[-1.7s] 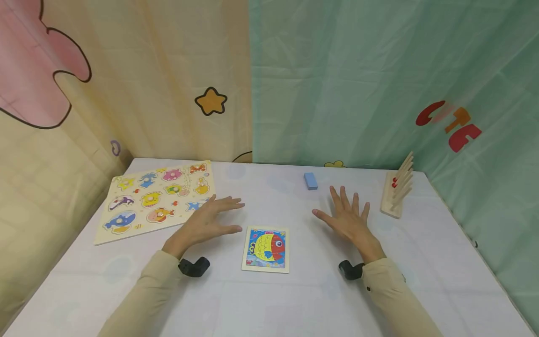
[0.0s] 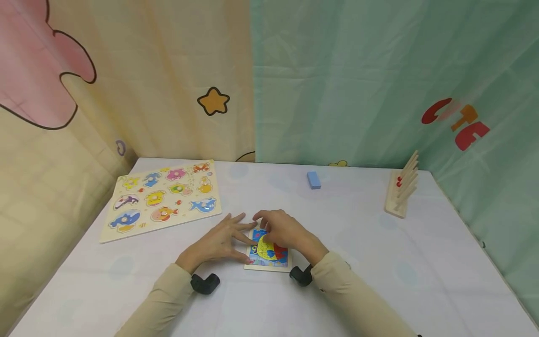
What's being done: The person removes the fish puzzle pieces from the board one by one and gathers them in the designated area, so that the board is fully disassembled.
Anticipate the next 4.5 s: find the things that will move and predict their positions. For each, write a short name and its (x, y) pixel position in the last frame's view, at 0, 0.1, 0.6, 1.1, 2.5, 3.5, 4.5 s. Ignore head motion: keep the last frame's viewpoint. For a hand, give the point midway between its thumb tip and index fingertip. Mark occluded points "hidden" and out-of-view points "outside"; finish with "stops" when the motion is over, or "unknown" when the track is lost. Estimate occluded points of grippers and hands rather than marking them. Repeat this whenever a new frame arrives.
blue corner jigsaw piece: (258, 235) (258, 235) (258, 235) (258, 235) (258, 233) (259, 233) (287, 233)
right hand: (256, 232) (255, 232) (253, 233) (254, 234) (258, 227) (254, 233) (286, 230)

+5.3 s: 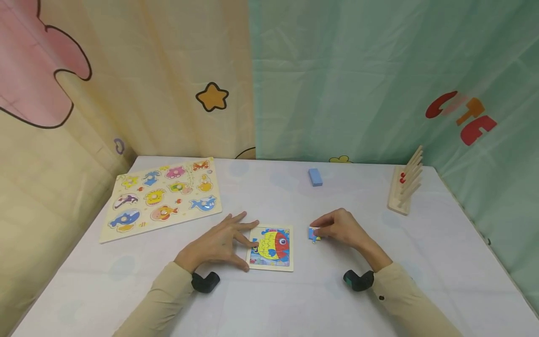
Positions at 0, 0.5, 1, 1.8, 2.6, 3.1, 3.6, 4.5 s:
blue and yellow fish-back jigsaw piece: (271, 233) (271, 233) (271, 233) (271, 233) (270, 232) (272, 232) (279, 231) (326, 235)
right hand: (312, 232) (312, 232) (311, 228) (267, 233) (266, 235) (267, 236) (276, 230) (326, 234)

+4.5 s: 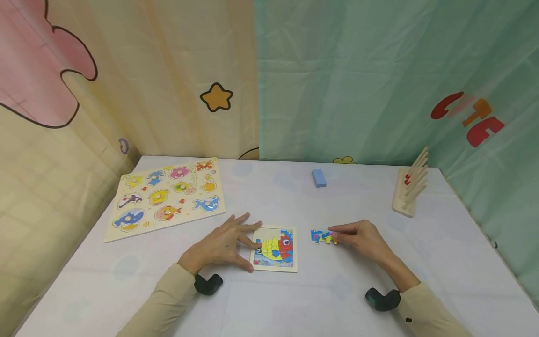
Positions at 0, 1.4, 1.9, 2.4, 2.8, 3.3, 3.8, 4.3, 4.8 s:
right hand: (330, 235) (334, 235) (322, 225) (282, 227) (280, 230) (280, 231) (281, 230) (278, 232) (283, 236)

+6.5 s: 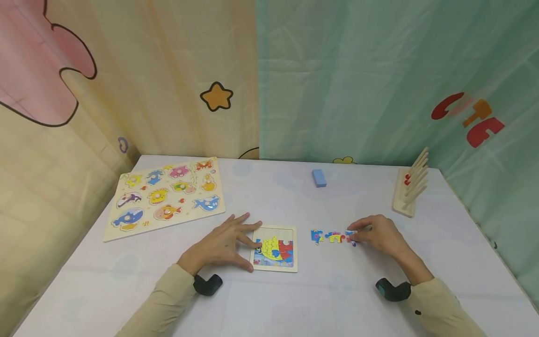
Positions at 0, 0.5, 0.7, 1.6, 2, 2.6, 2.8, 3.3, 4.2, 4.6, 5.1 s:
blue and yellow fish-tail jigsaw piece: (259, 249) (259, 249) (259, 249) (259, 249) (259, 249) (259, 249) (259, 249) (259, 249) (267, 245) (293, 248) (317, 251)
right hand: (349, 237) (351, 235) (349, 227) (265, 246) (264, 248) (264, 248) (264, 248) (263, 249) (264, 246) (289, 250) (316, 253)

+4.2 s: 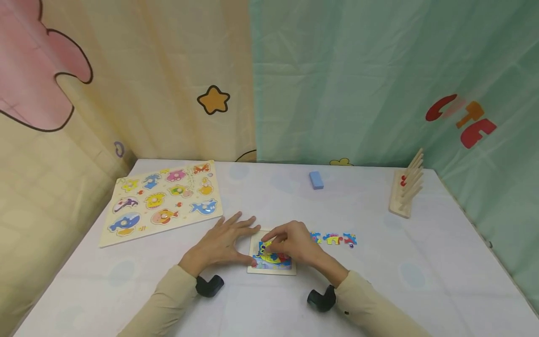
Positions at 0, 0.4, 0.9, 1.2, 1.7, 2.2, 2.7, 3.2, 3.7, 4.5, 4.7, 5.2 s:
blue and yellow fish-tail jigsaw piece: (265, 248) (291, 250) (315, 253) stops
right hand: (262, 249) (287, 253) (314, 255) (317, 255) (317, 256) (306, 249) (274, 246) stops

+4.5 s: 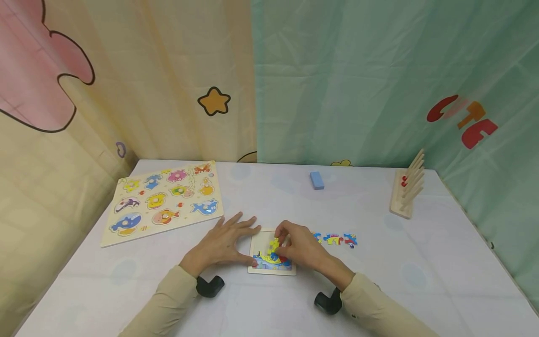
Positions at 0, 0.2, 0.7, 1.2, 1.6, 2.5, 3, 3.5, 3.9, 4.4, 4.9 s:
yellow fish-body jigsaw piece: (275, 247) (275, 247) (275, 247) (277, 249) (304, 252) (337, 255) (336, 255) (336, 257) (336, 257) hidden hidden
right hand: (274, 246) (273, 246) (273, 245) (275, 247) (303, 249) (337, 251) (338, 255) (337, 253) (323, 248) (290, 249) (287, 253)

